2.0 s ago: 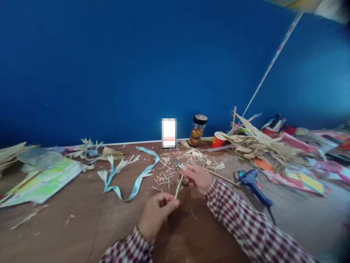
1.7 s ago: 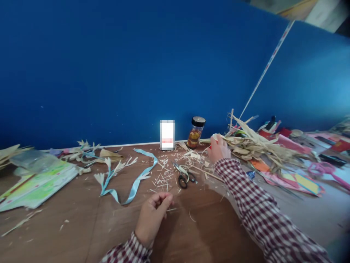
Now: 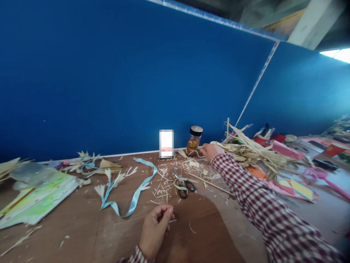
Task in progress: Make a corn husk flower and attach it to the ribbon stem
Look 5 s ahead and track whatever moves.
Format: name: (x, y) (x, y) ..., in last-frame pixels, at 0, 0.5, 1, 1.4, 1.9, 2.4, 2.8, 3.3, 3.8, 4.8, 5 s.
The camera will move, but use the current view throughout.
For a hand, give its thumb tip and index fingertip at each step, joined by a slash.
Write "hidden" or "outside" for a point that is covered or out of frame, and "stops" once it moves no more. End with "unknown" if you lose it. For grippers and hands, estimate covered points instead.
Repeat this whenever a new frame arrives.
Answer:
thin corn husk strip: (181, 188) (173, 183) (163, 207) (165, 212) (154, 209) (160, 197) (159, 202) (162, 207) (162, 209) (167, 203) (168, 204)
left hand: (171, 207)/(173, 211) (171, 207)/(172, 211) (161, 198)/(165, 194) (162, 199)/(162, 200) (163, 204)/(159, 212) (162, 202)/(161, 193) (156, 199)/(155, 201) (157, 199)/(154, 205) (157, 200)/(153, 204) (168, 212)/(163, 191) (170, 212)/(166, 197)
right hand: (201, 149)/(201, 151) (178, 184)/(179, 186) (166, 206)/(168, 209) (168, 208)/(169, 214) (165, 213)/(165, 220) (169, 206)/(170, 209) (170, 202)/(162, 217) (164, 219)/(165, 218) (163, 222)/(167, 220) (178, 199)/(181, 199) (174, 205)/(176, 206)

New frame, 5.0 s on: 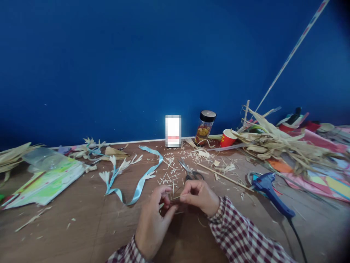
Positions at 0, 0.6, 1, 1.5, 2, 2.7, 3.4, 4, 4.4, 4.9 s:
thin corn husk strip: (172, 199) (173, 199) (173, 197) (171, 211) (171, 202) (173, 199) (174, 197) stops
left hand: (176, 205)/(172, 188) (173, 200)/(178, 204) (173, 199)/(172, 198) (173, 197)/(175, 203) (171, 200)/(172, 200) (170, 199)/(174, 197) (174, 199)/(176, 202) (174, 199)/(175, 199) (171, 198)/(172, 199) (170, 201)/(174, 199)
right hand: (180, 197)/(184, 198) (184, 191)/(182, 192) (184, 187)/(183, 188) (179, 190)/(179, 193) (177, 197)/(174, 199) (178, 196)/(177, 202) (176, 197)/(177, 202) (174, 197)/(174, 203) stops

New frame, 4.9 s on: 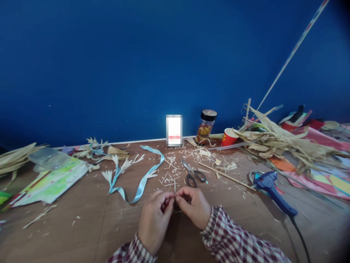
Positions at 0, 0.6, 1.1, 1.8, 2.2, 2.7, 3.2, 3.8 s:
thin corn husk strip: (175, 194) (174, 193) (172, 185) (179, 191) (178, 205) stops
right hand: (176, 197)/(174, 201) (181, 190)/(174, 194) (183, 186)/(183, 185) (181, 198)/(178, 198) (180, 204)/(178, 204) (181, 199)/(178, 199) (180, 196)/(177, 199) (179, 195)/(177, 199)

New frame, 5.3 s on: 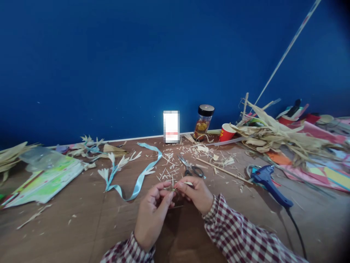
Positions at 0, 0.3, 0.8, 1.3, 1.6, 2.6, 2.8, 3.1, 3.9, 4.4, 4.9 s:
thin corn husk strip: (176, 188) (176, 189) (176, 187) (176, 186) (174, 184) (174, 187) (173, 190) (173, 189) (173, 191) (172, 197) (163, 204)
left hand: (173, 192)/(170, 183) (174, 194)/(174, 189) (172, 195)/(174, 201) (171, 192)/(172, 196) (169, 191)/(168, 193) (170, 190)/(170, 193) (169, 190)/(170, 193) (168, 189)/(170, 195) (170, 195)/(169, 190) (173, 192)/(175, 200) (170, 191)/(171, 196)
right hand: (177, 184)/(176, 190) (178, 183)/(176, 188) (181, 179)/(179, 186) (183, 176)/(182, 182) (194, 168)/(189, 167) (183, 184)/(181, 184) (181, 188)/(178, 188) (181, 186)/(179, 188) (180, 188)/(178, 189) (181, 185)/(180, 187) (182, 185)/(180, 187)

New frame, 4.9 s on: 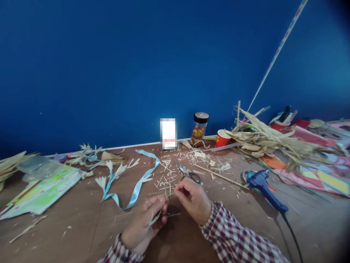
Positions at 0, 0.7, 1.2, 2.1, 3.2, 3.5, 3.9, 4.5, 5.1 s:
thin corn husk strip: (160, 212) (159, 211) (164, 205) (168, 221) (170, 199) stops
left hand: (167, 198)/(167, 204) (166, 197)/(166, 203) (168, 197)/(166, 209) (170, 201)/(172, 205) (168, 205)/(171, 201) (168, 206)/(171, 200) (169, 207)/(174, 201) (167, 203)/(170, 201) (167, 202)/(170, 199)
right hand: (178, 192)/(176, 194) (176, 194)/(174, 195) (177, 193)/(175, 195) (175, 198)/(173, 201) (172, 201)/(170, 204) (172, 198)/(171, 204) (172, 198)/(173, 203) (174, 197)/(175, 202) (174, 200)/(172, 205)

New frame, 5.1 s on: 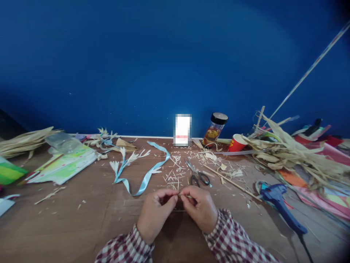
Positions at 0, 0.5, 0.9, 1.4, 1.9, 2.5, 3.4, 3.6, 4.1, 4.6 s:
left hand: (177, 196)/(179, 193) (175, 192)/(167, 181) (177, 195)/(173, 184) (176, 196)/(171, 179) (177, 196)/(171, 180) (176, 194)/(170, 180) (175, 198)/(175, 182) (176, 198)/(177, 186) (177, 198)/(182, 191) (178, 198)/(180, 195)

